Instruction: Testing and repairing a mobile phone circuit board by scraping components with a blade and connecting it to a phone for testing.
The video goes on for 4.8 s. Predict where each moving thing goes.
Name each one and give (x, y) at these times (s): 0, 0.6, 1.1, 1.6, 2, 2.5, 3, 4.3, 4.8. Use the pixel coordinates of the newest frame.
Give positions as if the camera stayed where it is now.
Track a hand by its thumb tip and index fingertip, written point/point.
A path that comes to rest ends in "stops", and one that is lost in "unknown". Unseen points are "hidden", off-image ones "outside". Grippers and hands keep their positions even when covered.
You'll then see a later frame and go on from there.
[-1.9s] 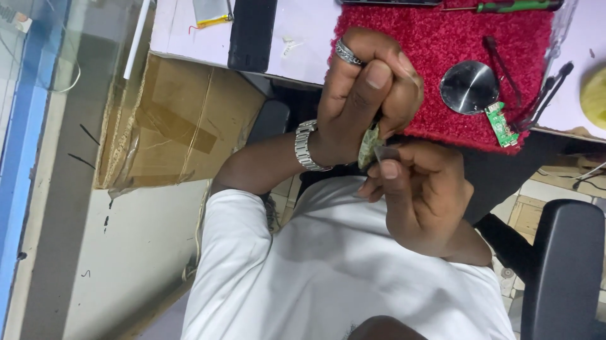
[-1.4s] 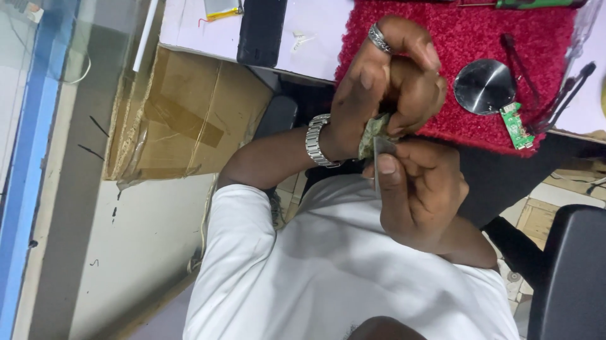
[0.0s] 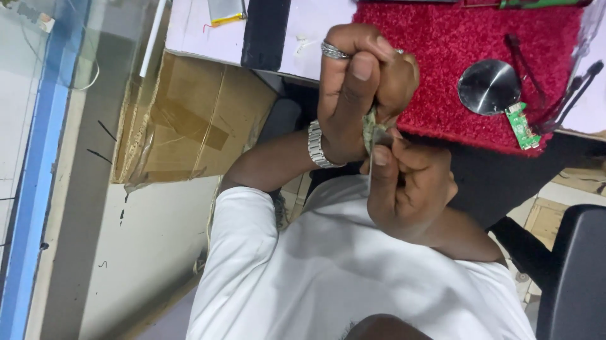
tape-wrapped green circuit board: (370, 131) (368, 135) (368, 132) (374, 139) (379, 133) (394, 140) (390, 134) (394, 137) (407, 134)
steel utility knife blade: (380, 140) (379, 144) (381, 141) (387, 145) (397, 137) (410, 131) (409, 131) (413, 136) (431, 129)
left hand: (365, 66)/(387, 62) (358, 80)/(378, 74) (383, 58)/(408, 62) (401, 72)/(422, 75) (404, 64)/(430, 62) (428, 73)/(448, 69) (425, 58)/(445, 59) (450, 69)/(468, 78) (457, 61)/(475, 67)
right hand: (386, 154)/(393, 151) (386, 158)/(395, 154) (396, 151)/(399, 147) (405, 153)/(409, 146) (400, 142)/(398, 167) (420, 137)/(431, 133) (421, 135)/(432, 139) (430, 143)/(432, 139) (454, 124)/(452, 128)

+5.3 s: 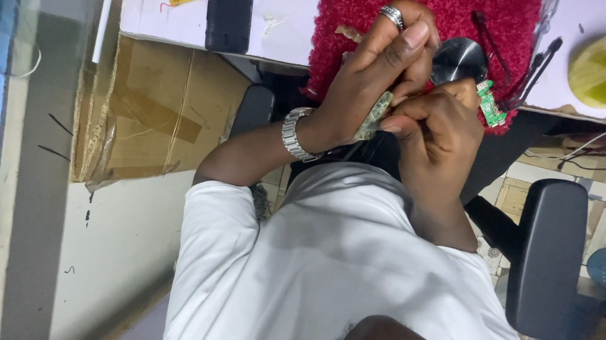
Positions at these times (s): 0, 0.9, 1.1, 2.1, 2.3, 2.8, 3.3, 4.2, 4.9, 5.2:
tape-wrapped green circuit board: (374, 115) (367, 119) (370, 116) (434, 95) (419, 96) (424, 23) (439, 20) (414, 64) (408, 56) (408, 55)
steel utility knife blade: (409, 132) (419, 163) (421, 164) (429, 167) (437, 161) (501, 76) (490, 73) (443, 85) (424, 81) (424, 78)
left hand: (421, 36)/(436, 50) (367, 62)/(383, 50) (362, 76)/(375, 63) (418, 122)/(452, 19) (420, 137)/(445, 15) (440, 43)/outside (434, 26)/outside (428, 50)/outside (424, 41)/outside (424, 36)/outside
right hand: (393, 121)/(392, 119) (369, 127)/(380, 129) (371, 129)/(378, 129) (449, 109)/(454, 115) (450, 100)/(455, 104) (430, 56)/(446, 27) (450, 34)/(456, 28) (456, 37)/(460, 40) (439, 34)/(435, 31) (445, 34)/(437, 30)

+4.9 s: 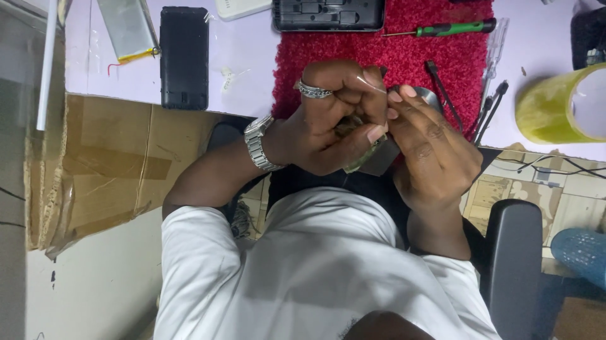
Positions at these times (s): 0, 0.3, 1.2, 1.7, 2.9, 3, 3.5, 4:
tape-wrapped green circuit board: (361, 149) (361, 149) (362, 153) (375, 148) (391, 117) (398, 119) (411, 92) (398, 113)
steel utility knife blade: (381, 159) (381, 157) (390, 141) hidden (494, 94) (514, 92) (479, 111) (490, 85)
left hand: (376, 129)/(371, 91) (375, 126)/(369, 90) (376, 126)/(371, 91) (382, 119)/(375, 75) (381, 93)/(350, 41) (388, 92)/(350, 37) (400, 104)/(363, 55) (422, 133)/(413, 30)
right hand: (391, 115)/(387, 112) (395, 119)/(389, 110) (406, 113)/(396, 101) (422, 142)/(406, 128) (479, 127)/(503, 111) (484, 119)/(584, 91) (380, 134)/(425, 99) (420, 126)/(442, 110)

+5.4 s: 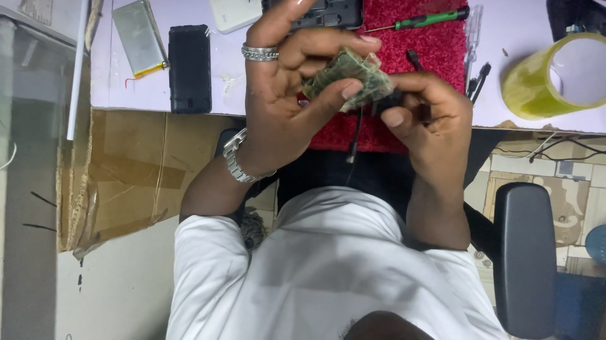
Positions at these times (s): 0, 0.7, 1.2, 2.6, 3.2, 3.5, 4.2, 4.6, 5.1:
tape-wrapped green circuit board: (348, 79) (343, 82) (340, 93) (385, 88) (394, 98) (393, 93) (396, 97) (385, 90) (402, 99)
steel utility knife blade: (391, 101) (399, 124) (409, 101) (374, 104) (378, 95) (377, 98) (379, 96) (420, 9) (420, 36)
left hand: (352, 88)/(309, 4) (351, 87)/outside (352, 89)/(334, 6) (355, 91)/(320, 31) (359, 104)/(339, 53) (360, 105)/(333, 52) (363, 98)/(342, 48) (361, 87)/(339, 36) (310, 78)/(336, 49)
right hand: (385, 112)/(385, 86) (375, 106)/(384, 105) (412, 141)/(424, 68) (379, 124)/(379, 130) (382, 116)/(378, 123) (379, 121)/(376, 127) (384, 116)/(381, 125) (447, 33)/(452, 34) (394, 99)/(396, 89)

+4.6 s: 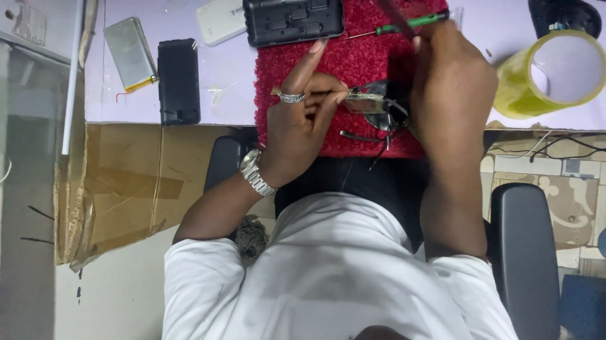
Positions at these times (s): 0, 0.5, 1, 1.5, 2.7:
tape-wrapped green circuit board: (364, 99) (378, 108) (372, 88) (376, 91) (467, 231)
steel utility knife blade: (398, 19) (399, 41) stops
left hand: (342, 97)/(314, 49) (289, 90)/(307, 63) (277, 73)/(298, 49) (312, 122)/(297, 44) (438, 231)/(462, 152)
right hand: (424, 41)/(429, 42) (369, 108)/(371, 99) (390, 95)/(382, 104) (383, 102)/(388, 117) (473, 289)/(474, 293)

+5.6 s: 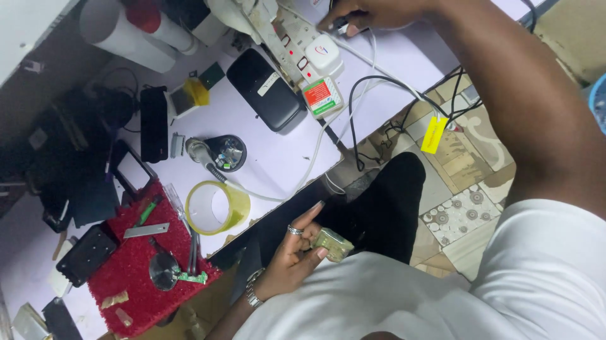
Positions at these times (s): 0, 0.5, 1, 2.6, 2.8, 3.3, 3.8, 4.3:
tape-wrapped green circuit board: (332, 245) (363, 218) (367, 222) (297, 281) (272, 301) (208, 328) outside outside
black charging cable: (402, 85) (400, 98) (409, 98) (367, 78) (399, 102) (345, 206) (302, 235) (164, 277)
left hand: (324, 250)/(317, 205) (356, 223)/(352, 182) (359, 226)/(357, 186) (288, 287)/(287, 241) (259, 311)/(263, 262) (206, 328)/(192, 301) outside/(184, 321) outside/(135, 318)
right hand: (342, 30)/(328, 29) (345, 30)/(333, 38) (353, 33)/(352, 52) (379, 70)/(380, 59) (373, 164)/(376, 164) (335, 219)/(337, 216) (290, 238)/(291, 235) (124, 289)/(148, 262)

